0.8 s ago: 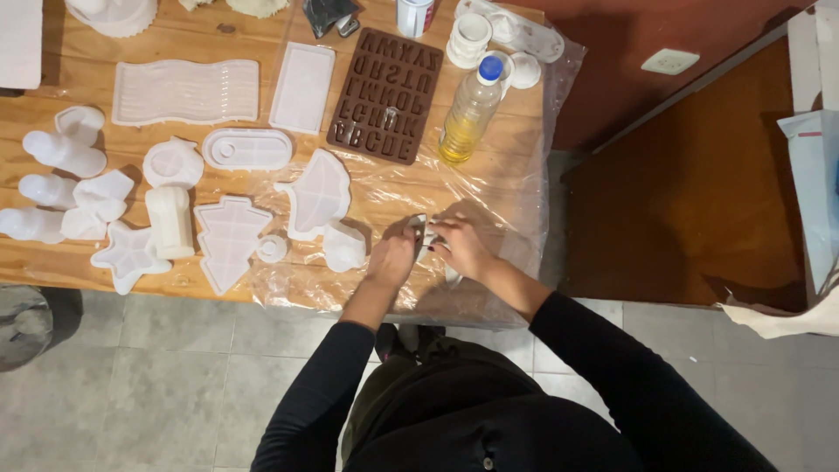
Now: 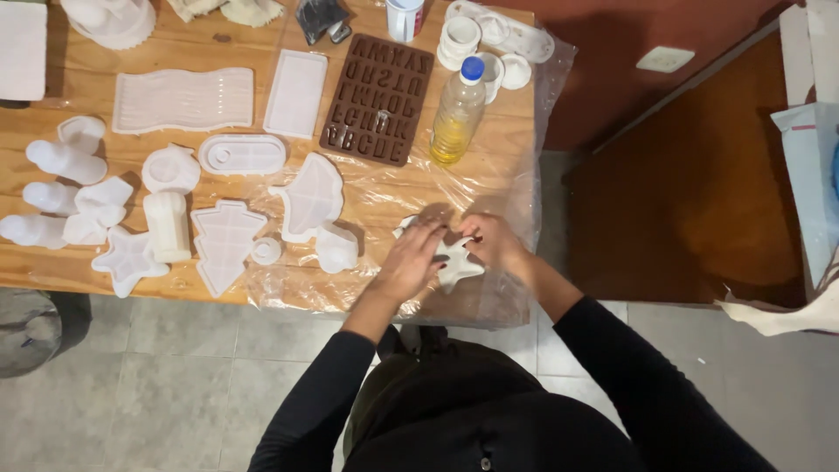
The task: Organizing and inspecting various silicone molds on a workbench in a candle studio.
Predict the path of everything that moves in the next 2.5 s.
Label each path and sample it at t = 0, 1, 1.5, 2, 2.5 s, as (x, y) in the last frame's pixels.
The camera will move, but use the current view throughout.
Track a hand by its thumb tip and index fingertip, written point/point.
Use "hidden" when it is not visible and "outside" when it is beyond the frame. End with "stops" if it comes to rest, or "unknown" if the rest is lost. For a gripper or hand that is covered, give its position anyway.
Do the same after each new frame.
left hand: (443, 259)/(441, 228) (438, 245)/(433, 250) (422, 250)/(425, 243) (421, 250)/(420, 242) (426, 254)/(424, 251)
right hand: (468, 241)/(461, 230) (444, 228)/(440, 224) (445, 235)/(432, 216) (435, 236)/(425, 225) (428, 250)/(425, 246)

